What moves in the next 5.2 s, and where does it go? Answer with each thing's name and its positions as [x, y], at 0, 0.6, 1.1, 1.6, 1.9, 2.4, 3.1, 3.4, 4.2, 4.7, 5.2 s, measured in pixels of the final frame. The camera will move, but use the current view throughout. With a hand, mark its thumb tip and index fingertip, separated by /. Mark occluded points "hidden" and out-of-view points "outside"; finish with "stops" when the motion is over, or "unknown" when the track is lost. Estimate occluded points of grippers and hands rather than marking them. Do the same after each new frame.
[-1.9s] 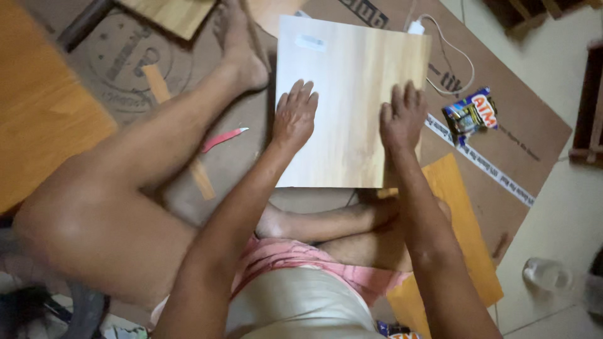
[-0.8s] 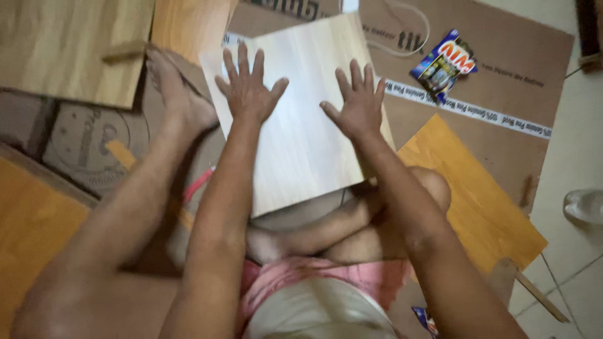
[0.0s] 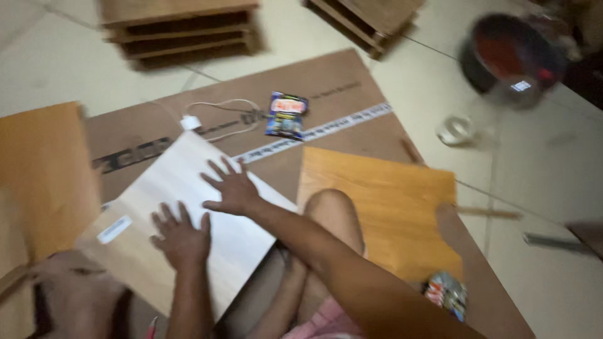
square wood-grain laminate sheet with grey back: [188, 231] [187, 225] [188, 214] [180, 222] [171, 216] [164, 218] [161, 214] [180, 214] [178, 206] [190, 194] [181, 202]
left hand: [211, 216]/[181, 203] [202, 216]/[176, 205] [208, 236]/[187, 225] [208, 263]/[190, 250] [209, 297]/[183, 281] [203, 301]/[186, 285] [201, 299]/[179, 285] [170, 290]/[149, 285] [205, 224]/[194, 211] [250, 211]/[240, 198] [281, 216]/[272, 203]
right hand: [205, 209]/[203, 175] [226, 234]/[224, 205] [238, 236]/[237, 209] [248, 242]/[236, 216] [263, 226]/[244, 209] [264, 218]/[244, 207] [259, 222]/[244, 204] [254, 199]/[252, 185] [245, 184]/[254, 170] stops

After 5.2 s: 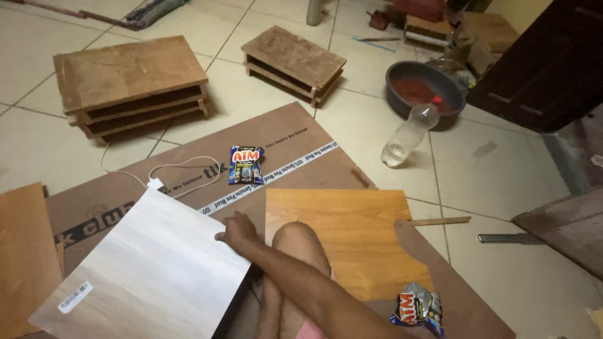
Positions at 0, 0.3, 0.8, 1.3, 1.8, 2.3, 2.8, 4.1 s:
square wood-grain laminate sheet with grey back: [146, 278] [144, 287] [141, 287] [142, 284] [142, 285] [135, 286] [138, 292] [141, 295]
left hand: [258, 268]/[246, 256] [273, 267]/[261, 255] [277, 268]/[264, 257] [254, 274]/[239, 264] outside outside outside outside
right hand: [216, 240]/[223, 227] [214, 244]/[222, 228] [214, 240]/[221, 225] [213, 237]/[221, 221] [212, 235]/[220, 219] [208, 234]/[213, 218] [201, 240]/[203, 226] [196, 241]/[193, 228]

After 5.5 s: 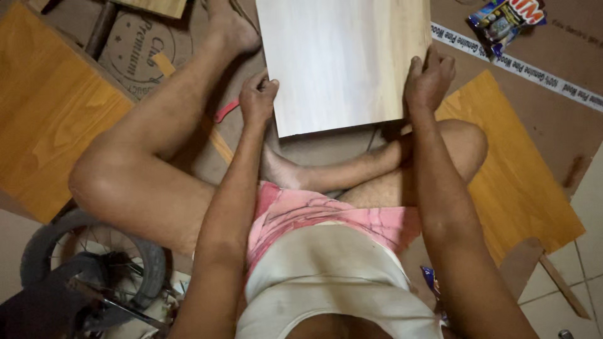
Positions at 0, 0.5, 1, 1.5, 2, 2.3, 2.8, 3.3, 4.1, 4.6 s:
square wood-grain laminate sheet with grey back: [344, 52] [341, 49] [349, 49] [349, 52] [368, 31] outside [347, 69] [350, 62] [350, 58] [350, 52]
white plastic glue bucket: hidden hidden hidden hidden hidden hidden hidden hidden [559, 160] [546, 161]
round white bucket lid: hidden hidden hidden hidden hidden hidden hidden hidden [586, 156] [559, 156]
left hand: [274, 83]/[268, 69] [275, 85]/[264, 72] [283, 90]/[273, 79] [288, 96]/[282, 86] [291, 84]/[284, 68] [281, 87]/[273, 70] [310, 121]/[318, 111] [275, 111]/[284, 106] [271, 115]/[285, 101] [277, 114]/[289, 101]
right hand: [414, 61]/[430, 45] [414, 62]/[429, 47] [425, 65]/[438, 52] [432, 75]/[444, 65] [438, 77]/[466, 64] [496, 75]/[513, 67] [428, 185]/[423, 165] [413, 218]/[415, 213] [593, 170]/outside [582, 168]/[596, 161]

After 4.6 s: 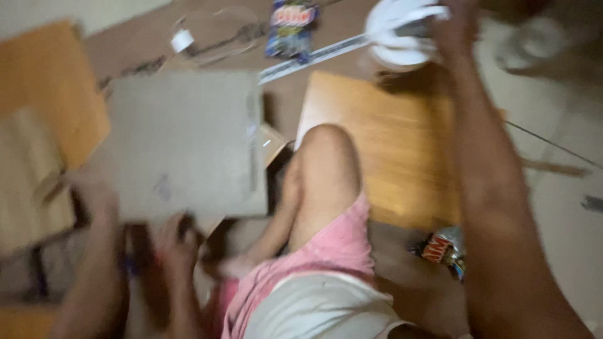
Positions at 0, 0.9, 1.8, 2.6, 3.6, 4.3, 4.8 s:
square wood-grain laminate sheet with grey back: [187, 146] [179, 157] [193, 178] [196, 176] [207, 144] [177, 164] [153, 181]
white plastic glue bucket: [403, 40] [292, 81] [330, 98] stops
round white bucket lid: [403, 28] [294, 77] [327, 92] stops
roll of masking tape: outside outside outside outside outside [386, 205] [363, 210]
left hand: [187, 233]/[183, 217] [171, 199]/[174, 187] [198, 183]/[196, 177] [188, 174]/[187, 169] [208, 197]/[211, 191] [212, 210]/[211, 203] [260, 179]/[259, 169]
right hand: [429, 15]/[429, 0] [307, 128]/[324, 105] [531, 290]/[543, 294] outside outside/[571, 259] [397, 200]/[397, 205] [347, 120]/[359, 96]

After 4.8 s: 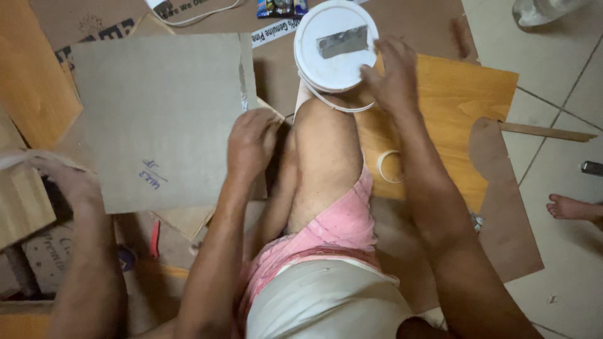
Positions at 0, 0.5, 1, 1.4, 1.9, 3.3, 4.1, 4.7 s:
white plastic glue bucket: [336, 52] [320, 52] [324, 54] [327, 59] [321, 70] [317, 87] [339, 46] [339, 46]
round white bucket lid: [336, 44] [319, 46] [323, 51] [327, 55] [322, 67] [320, 94] [369, 132] [375, 127]
left hand: [270, 128]/[269, 116] [307, 99]/[303, 76] [305, 97]/[300, 78] [297, 69]/[287, 54] [295, 48]/[286, 39] [334, 36]/[330, 34] [344, 140]/[345, 121] [347, 91]/[356, 84]
right hand: [362, 72]/[378, 45] [337, 63]/[341, 32] [336, 69]/[346, 31] [338, 29]/[340, 15] [339, 29]/[337, 20] [324, 39]/[316, 36] [384, 50]/[372, 56] [412, 106]/[420, 97]

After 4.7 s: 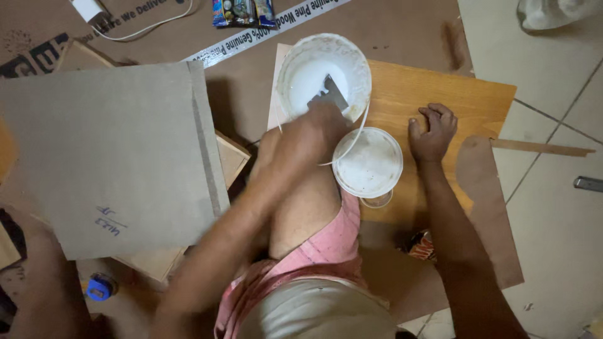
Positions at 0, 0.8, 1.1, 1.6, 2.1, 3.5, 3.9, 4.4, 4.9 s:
orange laminate glue spreader: [330, 96] [326, 80] [325, 75] [306, 86] [295, 91] [247, 97] [268, 77] [173, 114] [93, 167]
left hand: [333, 134]/[343, 125] [316, 108]/[309, 108] [305, 96]/[315, 86] [273, 91]/[275, 77] [259, 75]/[264, 67] [213, 74]/[215, 64] [225, 56]/[230, 50] [133, 128]/[135, 116] [89, 191]/[69, 177]
right hand: [412, 123]/[421, 113] [411, 124]/[416, 115] [408, 129]/[415, 119] [405, 129]/[412, 119] [405, 127]/[411, 120] [404, 121]/[408, 114] [403, 121]/[407, 114] [410, 115]/[410, 109] [422, 122]/[422, 111]

